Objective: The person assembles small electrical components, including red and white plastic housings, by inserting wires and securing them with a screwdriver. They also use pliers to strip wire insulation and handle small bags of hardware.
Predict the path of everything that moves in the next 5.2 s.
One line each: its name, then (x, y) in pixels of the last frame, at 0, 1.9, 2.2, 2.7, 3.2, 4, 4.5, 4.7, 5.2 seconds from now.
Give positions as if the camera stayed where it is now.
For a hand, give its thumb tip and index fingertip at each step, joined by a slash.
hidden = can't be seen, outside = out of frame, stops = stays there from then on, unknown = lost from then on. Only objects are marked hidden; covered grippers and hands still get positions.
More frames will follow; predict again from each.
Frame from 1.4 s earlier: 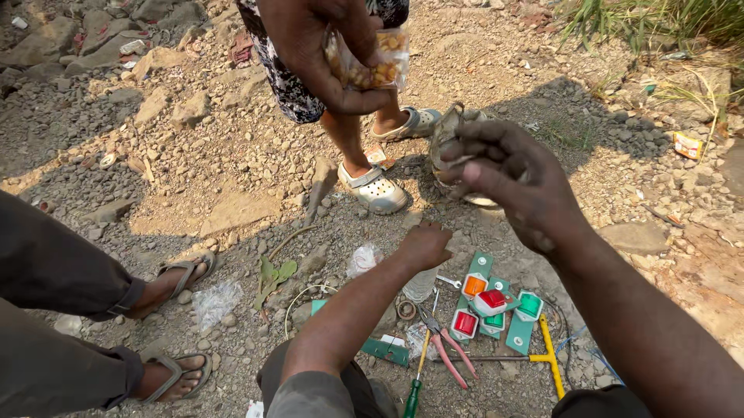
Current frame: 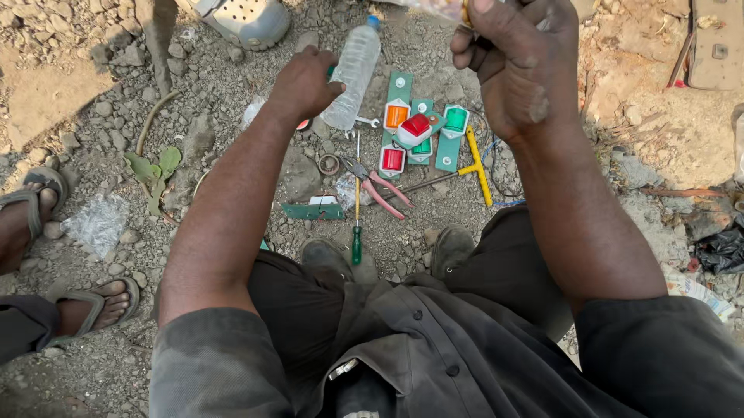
clear plastic water bottle with blue cap: (352, 74) (361, 178) (363, 163) stops
small clear packet of orange-yellow snacks: (442, 8) (466, 31) (385, 21) (359, 63) (358, 69) (360, 127) (369, 113) (354, 118) (366, 77)
left hand: (340, 90)/(330, 62) (367, 158)/(367, 126) (369, 64)/(366, 42) (357, 95)/(356, 93) (336, 82)/(331, 53) (368, 91)/(362, 94) (368, 70)/(372, 73) (364, 68)/(373, 71) (357, 134)/(348, 26)
right hand: outside/(476, 2) (480, 16)/(480, 6) (411, 44)/(425, 7) (368, 101)/(373, 78) (373, 94)/(380, 81) (371, 115)/(379, 107) (370, 97)/(381, 97) (382, 81)/(384, 93) (407, 53)/(395, 71)

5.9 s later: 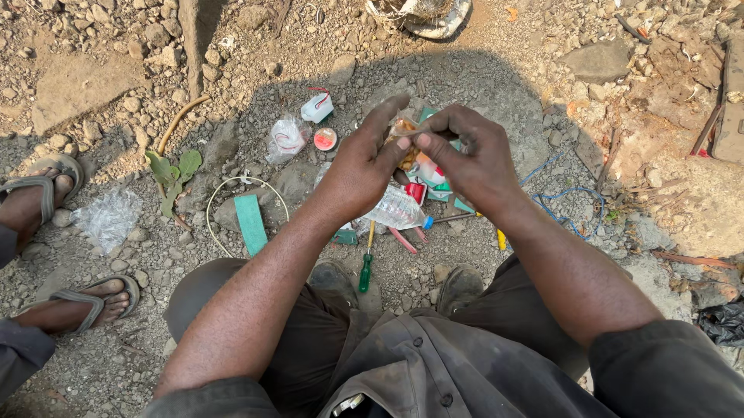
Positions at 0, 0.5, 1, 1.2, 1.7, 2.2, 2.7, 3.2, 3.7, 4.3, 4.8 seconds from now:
small clear packet of orange-yellow snacks: (405, 142) (417, 130) (420, 137) (405, 140) (412, 146) (417, 144) (422, 155) (432, 143) (411, 148) (407, 143) (413, 147)
left hand: (408, 142)/(403, 96) (416, 148)/(405, 125) (425, 138)/(416, 129) (405, 132)/(400, 120) (405, 122)/(389, 119) (409, 137)/(406, 135) (405, 133)/(406, 125) (416, 165)/(422, 156) (407, 143)/(408, 132) (404, 145)/(394, 146) (408, 150)/(405, 140)
right hand: (417, 141)/(421, 132) (416, 139)/(426, 131) (437, 120)/(441, 125) (425, 137)/(420, 130) (418, 147)/(433, 115) (433, 135)/(431, 127) (441, 125)/(445, 123) (451, 107)/(448, 107) (431, 146)/(429, 120) (423, 150)/(425, 144) (424, 154)/(430, 141)

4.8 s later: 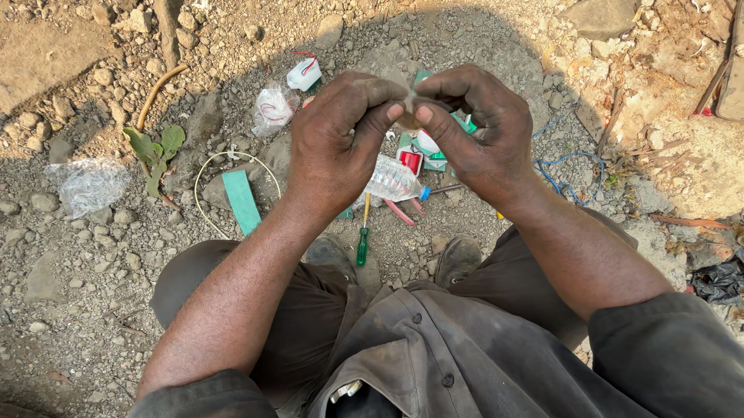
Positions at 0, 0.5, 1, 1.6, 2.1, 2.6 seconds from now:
small clear packet of orange-yellow snacks: (407, 108) (406, 130) (399, 150) (351, 180) (364, 179) (384, 116)
torn strip of clear plastic: hidden hidden hidden hidden (353, 60) (317, 61)
left hand: (403, 111)/(399, 101) (405, 113)/(398, 105) (404, 107)/(393, 113) (362, 45)/(364, 72) (323, 36)/(335, 70) (299, 19)/(304, 34)
right hand: (420, 115)/(425, 100) (414, 119)/(415, 109) (403, 130)/(420, 132) (351, 214)/(350, 205) (355, 219)/(375, 192) (413, 130)/(419, 97)

